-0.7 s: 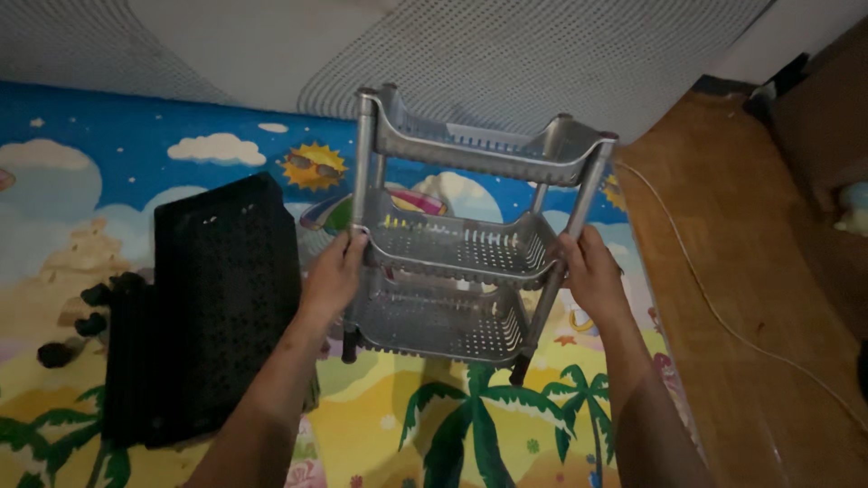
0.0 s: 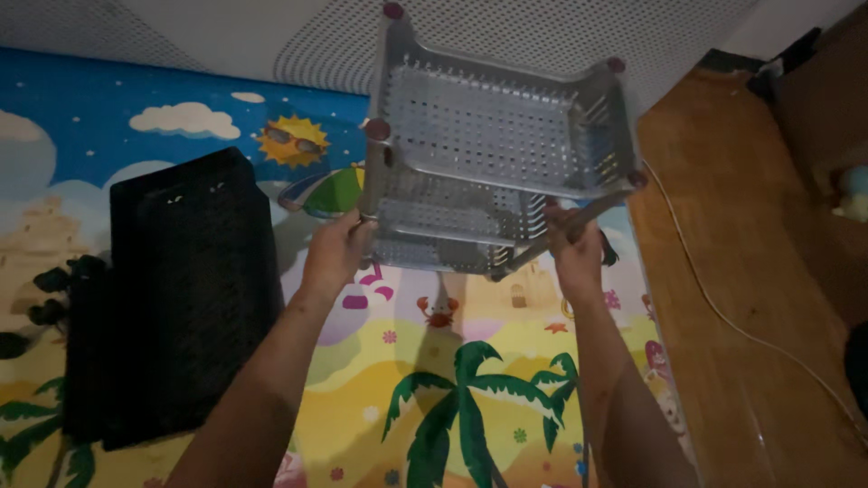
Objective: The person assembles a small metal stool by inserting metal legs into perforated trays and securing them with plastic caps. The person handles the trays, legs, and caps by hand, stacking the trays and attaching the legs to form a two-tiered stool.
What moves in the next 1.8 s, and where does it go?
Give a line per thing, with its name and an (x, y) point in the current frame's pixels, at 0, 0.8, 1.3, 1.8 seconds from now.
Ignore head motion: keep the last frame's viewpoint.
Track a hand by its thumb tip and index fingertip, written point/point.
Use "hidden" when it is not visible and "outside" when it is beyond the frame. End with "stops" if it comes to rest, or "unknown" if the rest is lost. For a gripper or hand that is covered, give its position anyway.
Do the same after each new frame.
grey three-tier perforated rack: (486, 165) (463, 183) stops
left hand: (372, 226)/(369, 223) (166, 324)/(145, 299) (148, 379)/(129, 368) (132, 386)/(123, 349)
right hand: (549, 229)/(558, 215) (398, 366)/(420, 337) (254, 355)/(292, 323) (263, 343)/(267, 313)

